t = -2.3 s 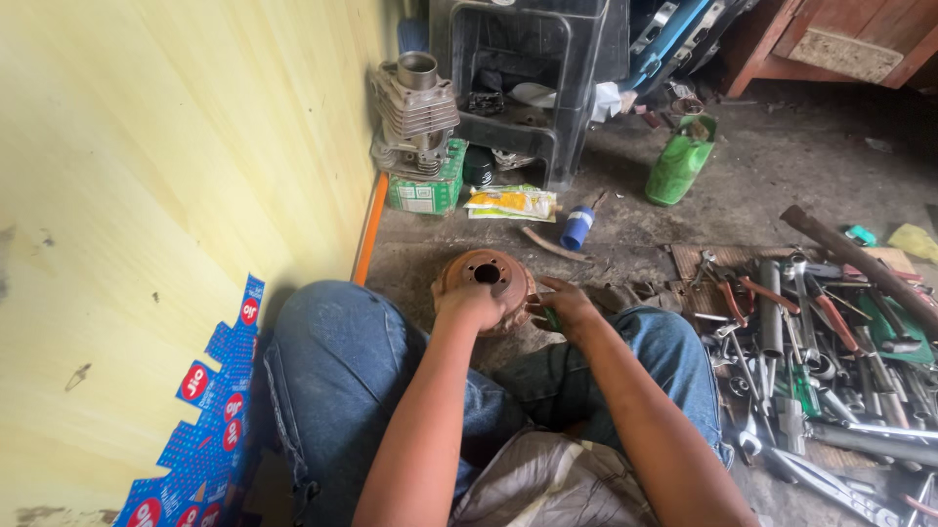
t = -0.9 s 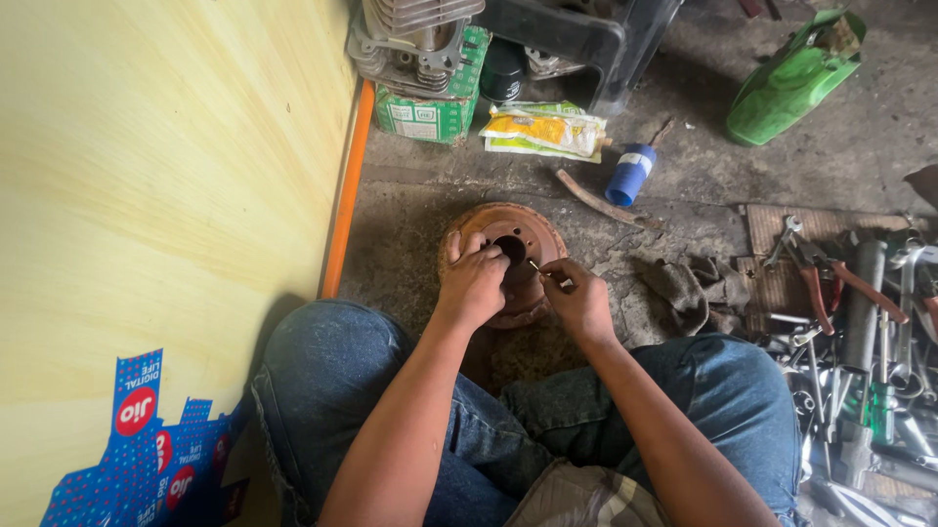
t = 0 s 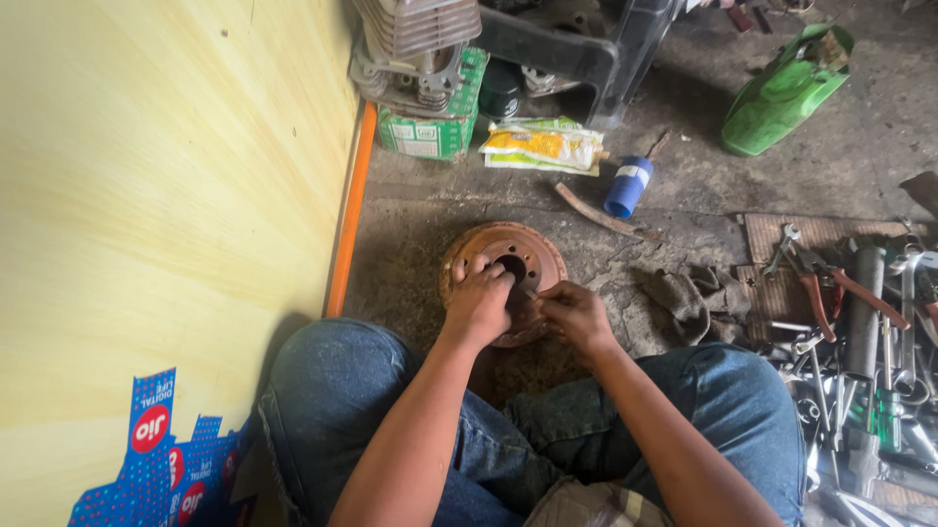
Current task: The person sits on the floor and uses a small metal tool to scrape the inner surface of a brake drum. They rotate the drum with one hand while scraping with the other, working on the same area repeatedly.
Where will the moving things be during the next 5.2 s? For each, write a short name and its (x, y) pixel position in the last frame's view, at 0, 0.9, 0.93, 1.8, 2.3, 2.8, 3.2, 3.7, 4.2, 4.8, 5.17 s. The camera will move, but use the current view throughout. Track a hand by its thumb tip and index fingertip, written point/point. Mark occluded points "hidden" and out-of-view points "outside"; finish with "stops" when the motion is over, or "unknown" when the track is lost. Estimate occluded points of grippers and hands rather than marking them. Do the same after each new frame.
right hand: (544, 306)/(544, 303) (524, 307)/(526, 305) (531, 303)/(532, 300) (538, 312)/(537, 302) (527, 305)/(524, 300) (548, 299)/(541, 297) (524, 309)/(524, 308) (528, 313)/(532, 308) (548, 292)/(552, 289) (536, 310)/(537, 304) (539, 304)/(542, 297)

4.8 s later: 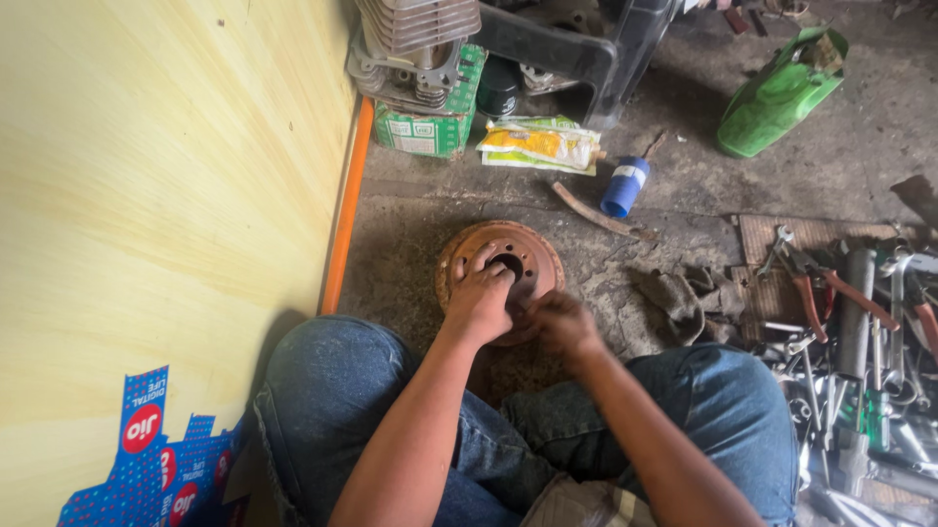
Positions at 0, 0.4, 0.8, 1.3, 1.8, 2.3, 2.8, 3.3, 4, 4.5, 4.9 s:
right hand: (534, 315)/(534, 309) (537, 309)/(540, 301) (534, 312)/(537, 307) (541, 307)/(542, 300) (541, 306)/(542, 298) (531, 309)/(532, 300) (531, 313)/(535, 306) (540, 309)/(543, 303) (535, 319)/(537, 311) (535, 314)/(536, 306) (545, 300)/(548, 292)

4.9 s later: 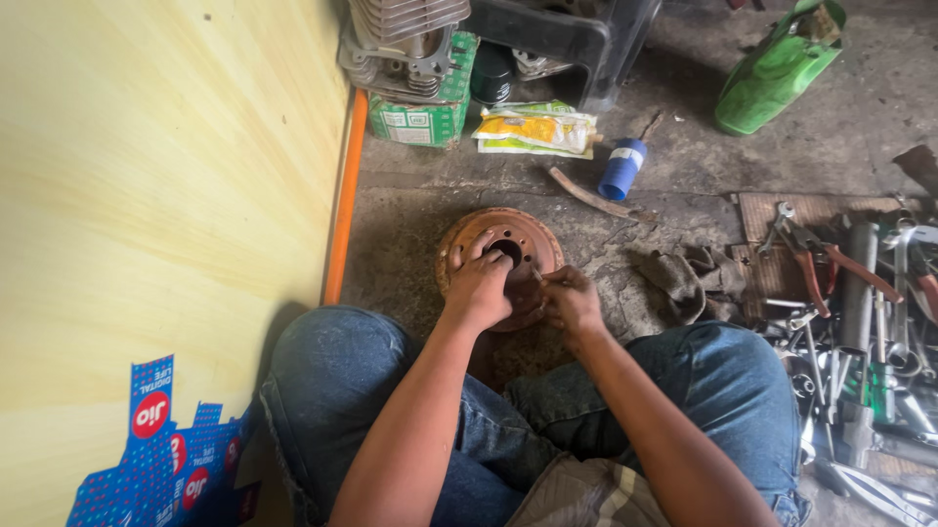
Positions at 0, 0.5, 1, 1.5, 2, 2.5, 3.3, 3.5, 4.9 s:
small metal scraping tool: (538, 277) (521, 297) (536, 277) (550, 272) (540, 278) (539, 289) (527, 292) (521, 296) (544, 284)
right hand: (545, 287)/(548, 280) (529, 306)/(532, 299) (542, 287)/(541, 277) (551, 280)/(548, 270) (547, 286)/(541, 279) (547, 296)/(544, 283) (534, 299)/(534, 292) (528, 305)/(529, 298) (547, 292)/(546, 281)

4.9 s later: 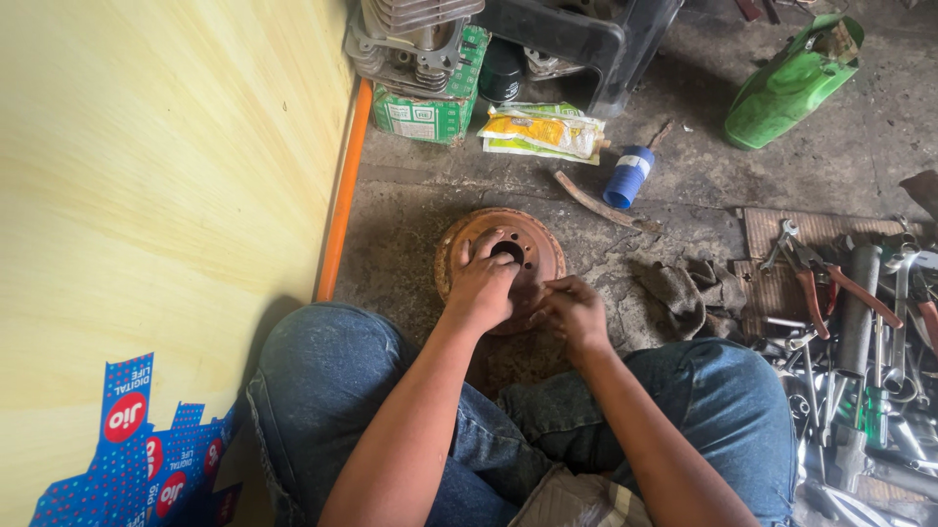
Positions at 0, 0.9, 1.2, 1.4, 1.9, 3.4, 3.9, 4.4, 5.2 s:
small metal scraping tool: (544, 288) (544, 280) (543, 272) (544, 273) (574, 269) (537, 284) (536, 272) (528, 285) (528, 291)
left hand: (499, 298)/(512, 275) (505, 300)/(511, 276) (506, 299)/(512, 274) (503, 297)/(508, 277) (486, 296)/(500, 289) (534, 301)/(516, 283) (514, 297)/(512, 276) (518, 303)/(507, 282) (510, 303)/(518, 284)
right hand: (547, 297)/(546, 286) (546, 286)/(548, 275) (550, 281)/(551, 273) (551, 281)/(551, 272) (569, 271)/(568, 260) (542, 291)/(540, 284) (543, 282)/(536, 271) (539, 298)/(531, 286) (538, 297)/(530, 284)

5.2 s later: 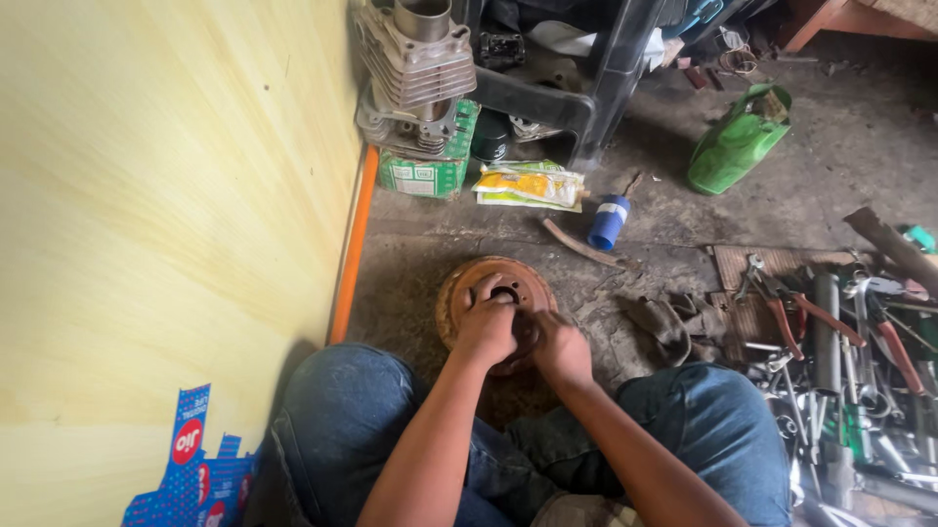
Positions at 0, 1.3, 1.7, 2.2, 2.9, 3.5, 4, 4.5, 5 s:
rusty brake drum: (497, 313) (500, 312) (498, 317) (502, 310) (520, 307) stops
small metal scraping tool: (531, 322) (551, 332) (581, 319) (584, 313) (546, 317) (534, 320) (540, 320) (546, 316) (548, 317)
left hand: (515, 334)/(520, 317) (512, 334)/(514, 307) (505, 344)/(507, 323) (531, 319)/(514, 308) (510, 324)/(514, 308) stops
right hand: (540, 327)/(532, 315) (557, 334)/(551, 324) (578, 320)/(577, 307) (578, 316)/(577, 305) (555, 323)/(545, 311) (543, 320)/(530, 310) (547, 320)/(534, 312) (555, 319)/(546, 307) (555, 311)/(548, 304)

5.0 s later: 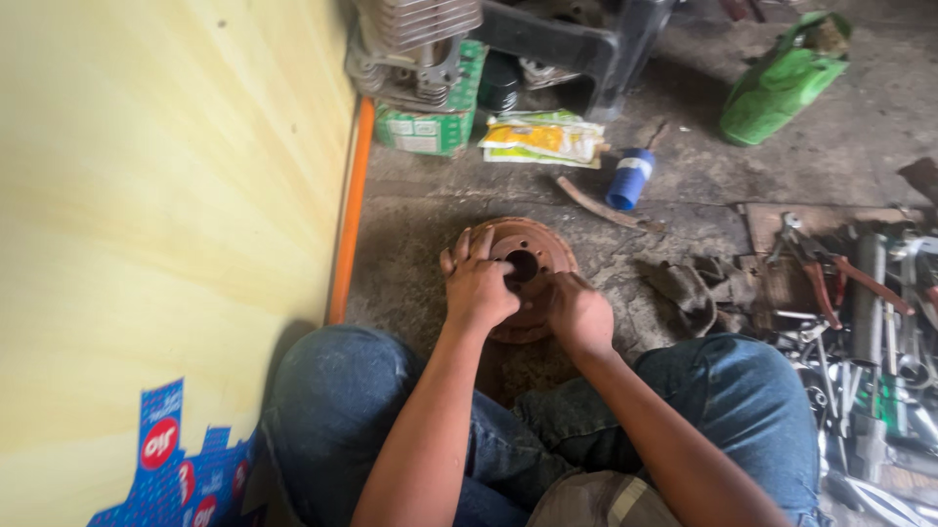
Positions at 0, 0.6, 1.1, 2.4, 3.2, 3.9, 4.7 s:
rusty brake drum: (514, 280) (514, 277) (515, 277) (522, 302) (514, 298) (519, 294) (517, 289)
small metal scraping tool: (550, 288) (527, 292) (527, 292) (622, 275) (568, 282) (545, 289) (550, 279)
left hand: (510, 301)/(513, 280) (503, 298)/(515, 283) (516, 301)/(513, 276) (549, 328)/(523, 317) (516, 311)/(519, 316) (530, 325)/(525, 316) (529, 317)/(524, 312)
right hand: (557, 283)/(550, 274) (554, 319)/(536, 298) (555, 310)/(536, 293) (618, 278)/(614, 265) (568, 285)/(564, 272) (560, 301)/(552, 283) (562, 286)/(555, 279)

